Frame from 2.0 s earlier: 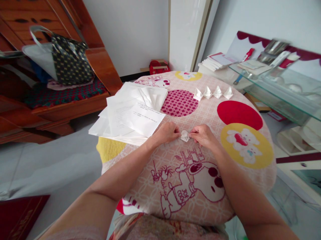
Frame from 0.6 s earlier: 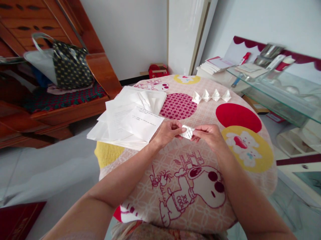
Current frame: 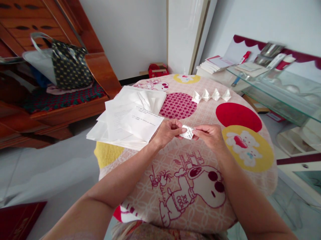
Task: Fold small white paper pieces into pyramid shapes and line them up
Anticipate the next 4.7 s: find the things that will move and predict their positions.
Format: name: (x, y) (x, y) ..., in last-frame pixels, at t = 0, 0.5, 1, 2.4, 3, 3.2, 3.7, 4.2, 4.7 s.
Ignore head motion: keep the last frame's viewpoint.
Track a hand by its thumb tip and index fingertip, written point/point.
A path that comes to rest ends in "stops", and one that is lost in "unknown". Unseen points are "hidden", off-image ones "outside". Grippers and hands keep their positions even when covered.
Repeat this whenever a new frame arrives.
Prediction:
small folded white paper boat: (187, 132) (189, 132) (190, 132) (191, 132) (192, 130) (190, 133) (189, 135) stops
left hand: (189, 130)/(181, 130) (191, 130)/(182, 130) (189, 126)/(184, 131) (190, 131)/(188, 135) (187, 122)/(187, 135) (191, 126)/(188, 135) (193, 133)/(187, 137) (192, 134)/(185, 138) (190, 134)/(185, 135)
right hand: (191, 131)/(190, 132) (193, 130)/(192, 133) (192, 129)/(192, 134) (193, 129)/(194, 133) (194, 128)/(195, 131) (191, 130)/(192, 134) (190, 131)/(191, 135) (189, 134)/(190, 138) (186, 135)/(188, 139)

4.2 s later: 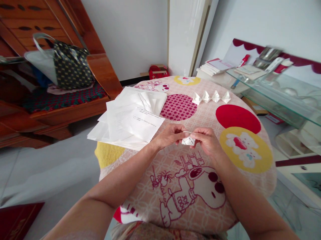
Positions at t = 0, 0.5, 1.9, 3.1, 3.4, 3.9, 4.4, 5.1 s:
left hand: (193, 135)/(185, 139) (191, 135)/(186, 136) (179, 145)/(184, 144) (180, 138)/(179, 140) stops

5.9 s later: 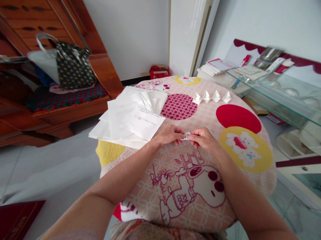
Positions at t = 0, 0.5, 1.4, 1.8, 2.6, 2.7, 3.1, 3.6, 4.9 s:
left hand: (185, 138)/(185, 139) (186, 140)/(184, 143) (188, 135)/(181, 136) (185, 125)/(182, 131) (186, 130)/(183, 127) (186, 131)/(183, 128) (181, 132)/(182, 133) (182, 139)/(184, 135) (179, 136)/(181, 137)
right hand: (186, 137)/(191, 143) (187, 137)/(191, 143) (189, 134)/(194, 143) (189, 132)/(193, 140) (190, 130)/(188, 132) (190, 130)/(189, 134) (193, 132)/(190, 133) (188, 137)/(187, 139) (192, 137)/(190, 140)

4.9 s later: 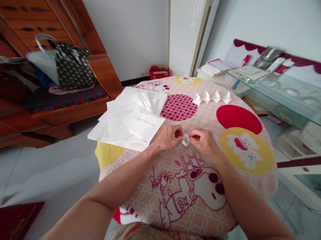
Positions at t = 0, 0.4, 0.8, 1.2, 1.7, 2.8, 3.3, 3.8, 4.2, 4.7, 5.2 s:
left hand: (179, 138)/(181, 138) (179, 137)/(185, 138) (183, 136)/(184, 138) (178, 139)/(183, 139) (177, 139)/(183, 139) (179, 142)/(182, 139) (183, 144)/(184, 140) (182, 144)/(183, 138) (177, 135)/(182, 133) (176, 137)/(187, 131) (179, 124)/(179, 126)

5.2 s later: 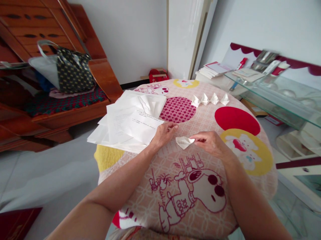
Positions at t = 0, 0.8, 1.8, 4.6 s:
small folded white paper boat: (185, 142) hidden (234, 99) (236, 99)
left hand: (178, 125)/(178, 128) (175, 131)/(178, 131) (174, 133)/(177, 132) (173, 131)/(174, 134)

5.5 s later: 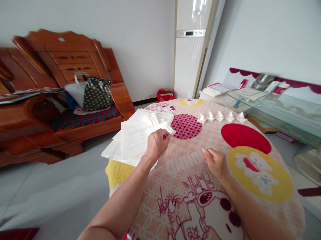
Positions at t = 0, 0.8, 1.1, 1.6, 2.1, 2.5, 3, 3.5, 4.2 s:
small white printed paper sheet: (160, 133) (190, 144) (191, 147) (191, 153) stops
left hand: (168, 135)/(169, 138) (188, 154)/(188, 145) (185, 155)/(184, 156) (181, 153)/(180, 154) (178, 152)/(177, 139) (179, 150)/(176, 138) (179, 150)/(176, 138) (179, 150)/(176, 138) (180, 150)/(189, 148)
right hand: (203, 150)/(207, 161) (206, 152)/(204, 153) (207, 154)/(206, 157) (204, 154)/(203, 157) (204, 154)/(200, 152) stops

